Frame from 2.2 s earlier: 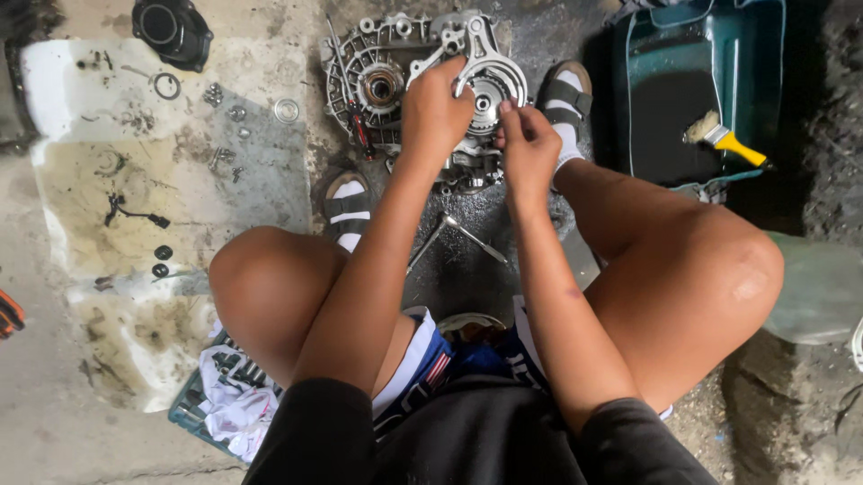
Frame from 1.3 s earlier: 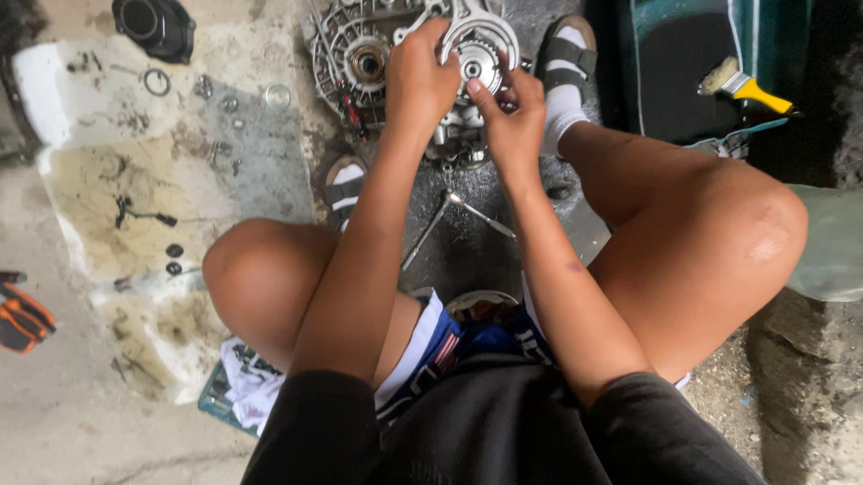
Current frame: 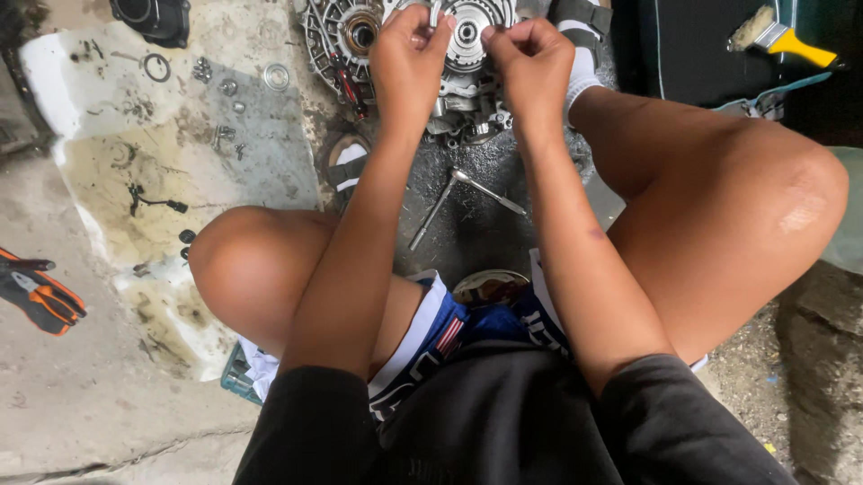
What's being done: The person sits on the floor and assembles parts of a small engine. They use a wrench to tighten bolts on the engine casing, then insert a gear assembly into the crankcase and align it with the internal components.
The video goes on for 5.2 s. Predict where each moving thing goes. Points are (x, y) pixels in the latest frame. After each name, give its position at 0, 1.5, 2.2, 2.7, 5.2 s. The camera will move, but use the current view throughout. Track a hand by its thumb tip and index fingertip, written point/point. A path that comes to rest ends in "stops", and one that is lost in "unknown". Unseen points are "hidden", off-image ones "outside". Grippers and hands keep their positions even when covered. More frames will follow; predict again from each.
round silver gear assembly: (467, 32) (484, 25) (487, 17) (485, 11) (491, 22)
aluminium engine crankcase half: (452, 65) (437, 32) (432, 26) (430, 23) (443, 46)
left hand: (453, 17)/(438, 23) (508, 54)/outside (491, 50)/outside (464, 5)/outside unknown
right hand: (487, 26)/(498, 41) (456, 60)/outside (463, 59)/outside outside outside

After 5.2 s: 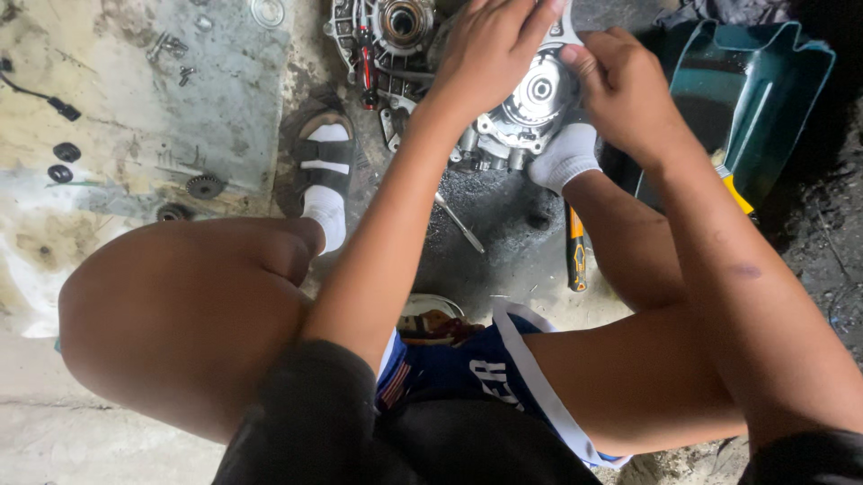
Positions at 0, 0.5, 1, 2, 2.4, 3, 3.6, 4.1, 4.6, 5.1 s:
round silver gear assembly: (541, 89) (548, 85) (559, 80) (570, 70) (576, 65) (578, 61) (574, 66) (573, 65) (565, 77) (578, 73)
aluminium engine crankcase half: (485, 88) (478, 77) (480, 79) (477, 69) (477, 61) (474, 64) (476, 63) (472, 62) (487, 64) (502, 74)
right hand: (569, 56)/(582, 61) (575, 63)/(583, 78) (580, 64)/(605, 63) (560, 109)/(590, 48) (565, 108)/(596, 51) (560, 96)/(606, 50) (560, 115)/(590, 43) (557, 103)/(595, 42) (540, 113)/(595, 56) (555, 115)/(600, 46)

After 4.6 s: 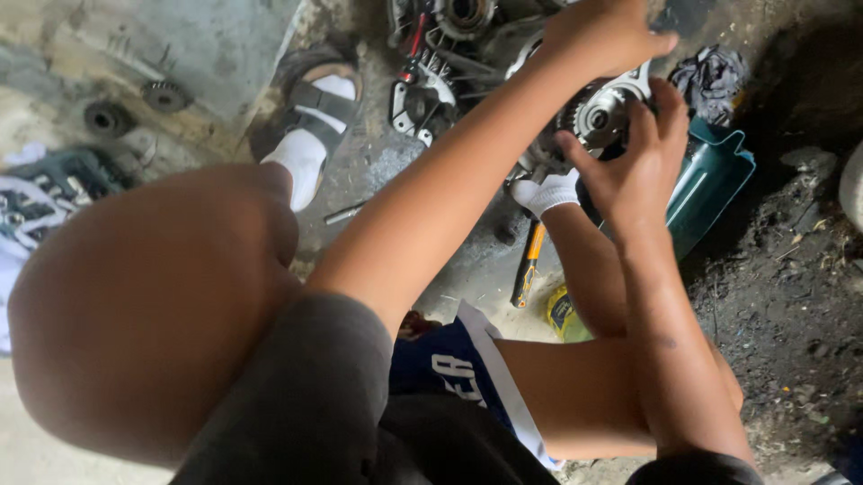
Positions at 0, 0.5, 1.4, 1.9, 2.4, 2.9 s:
round silver gear assembly: (597, 119) (611, 119) (606, 130) (609, 136) stops
aluminium engine crankcase half: (519, 81) (527, 94) (532, 104) (535, 104) (540, 107) (541, 107)
left hand: (682, 34)/outside (710, 37)/(665, 61) (713, 60)/(681, 7) (715, 64)/(678, 28) (729, 62)/(700, 9) (731, 58)/(704, 11)
right hand: (566, 143)/(627, 110) (580, 149)/(635, 103) (578, 156)/(635, 100) (589, 164)/(629, 109) (596, 175)/(643, 110) (598, 167)/(640, 107)

